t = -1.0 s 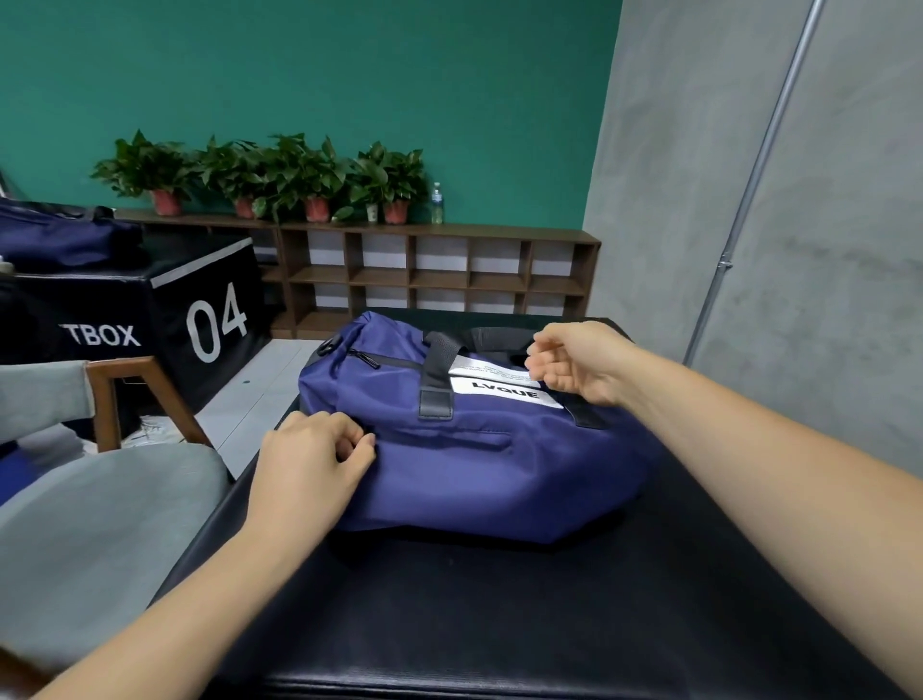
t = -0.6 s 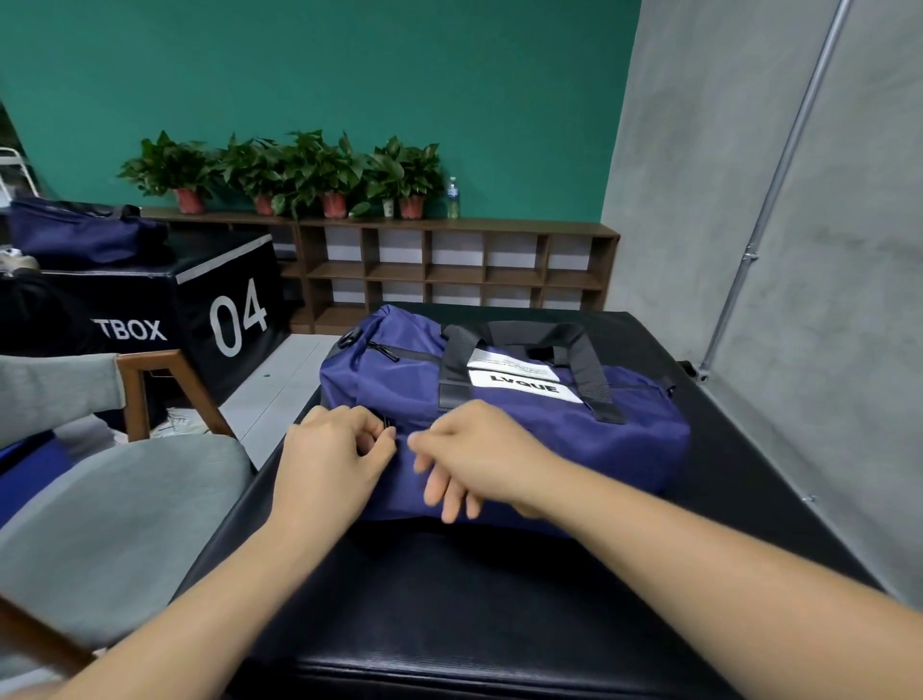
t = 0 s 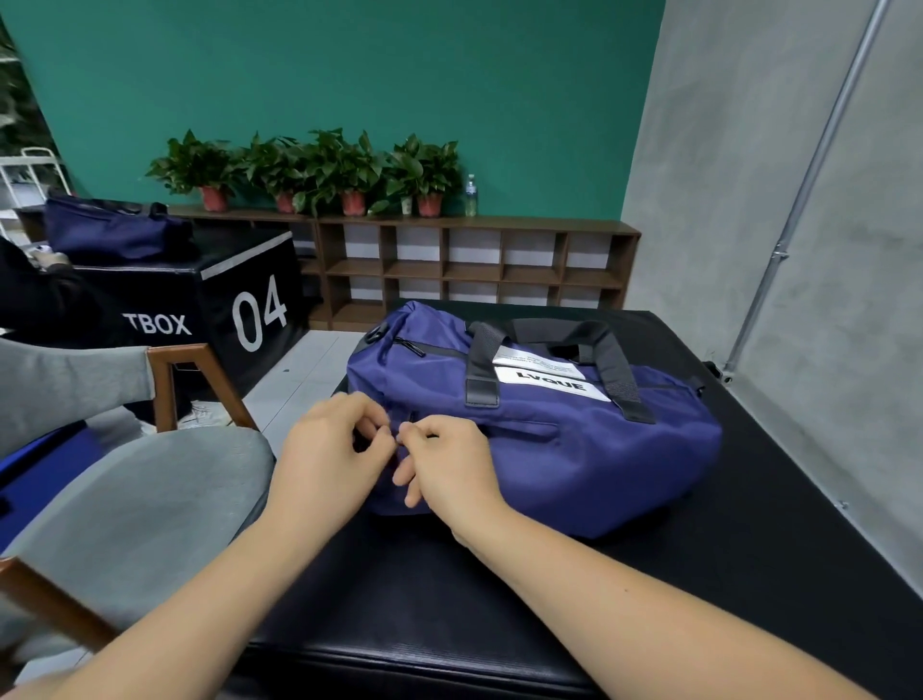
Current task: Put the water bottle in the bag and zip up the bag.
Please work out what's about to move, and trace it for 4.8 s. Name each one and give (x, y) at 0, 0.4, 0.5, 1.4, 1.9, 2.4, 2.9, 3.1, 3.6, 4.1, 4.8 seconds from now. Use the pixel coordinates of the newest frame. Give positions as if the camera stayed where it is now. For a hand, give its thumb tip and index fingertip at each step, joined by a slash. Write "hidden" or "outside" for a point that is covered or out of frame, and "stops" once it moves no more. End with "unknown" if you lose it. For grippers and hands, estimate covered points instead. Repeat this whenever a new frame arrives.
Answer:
navy duffel bag with white label: (531, 419) (530, 421) (530, 421) (516, 421) (517, 418) (527, 426) (529, 437) (532, 447) (535, 451) (532, 450) (522, 456)
left hand: (381, 436)/(385, 431) (365, 416)/(340, 437) (358, 414)/(335, 440) (372, 442)/(356, 458) (464, 451)/(449, 405) (491, 447)/(467, 420) (576, 559)/(549, 513) (563, 502)/(528, 508) (553, 411)/(526, 443) (552, 408)/(533, 437) (483, 484)/(447, 499)
right hand: (413, 428)/(399, 456) (441, 435)/(450, 448) (454, 438)/(462, 449) (693, 393)/(711, 403) (684, 425)/(718, 442) (614, 503)/(642, 567) (555, 608)/(536, 631) (551, 614)/(558, 650) (493, 537)/(513, 552) (501, 516)/(522, 536) (637, 524)/(665, 558)

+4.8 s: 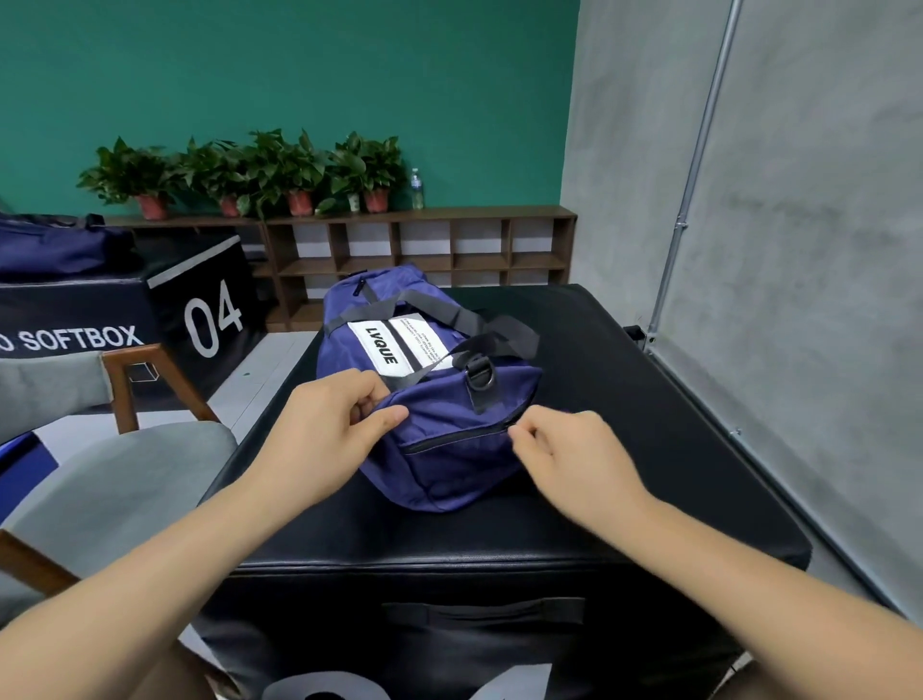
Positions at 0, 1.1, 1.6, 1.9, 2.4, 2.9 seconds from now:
navy duffel bag with white label: (428, 387) (433, 387) (435, 387) (436, 388) (454, 365) (453, 358)
left hand: (400, 411)/(370, 424) (343, 296)/(325, 320) (339, 310)/(326, 328) (348, 314)/(339, 328) (366, 337)/(363, 349) (347, 324)/(337, 356)
right hand: (518, 428)/(542, 452) (371, 454)/(432, 465) (379, 466)/(428, 467) (398, 473)/(438, 475) (526, 377)/(546, 390) (527, 373)/(561, 413)

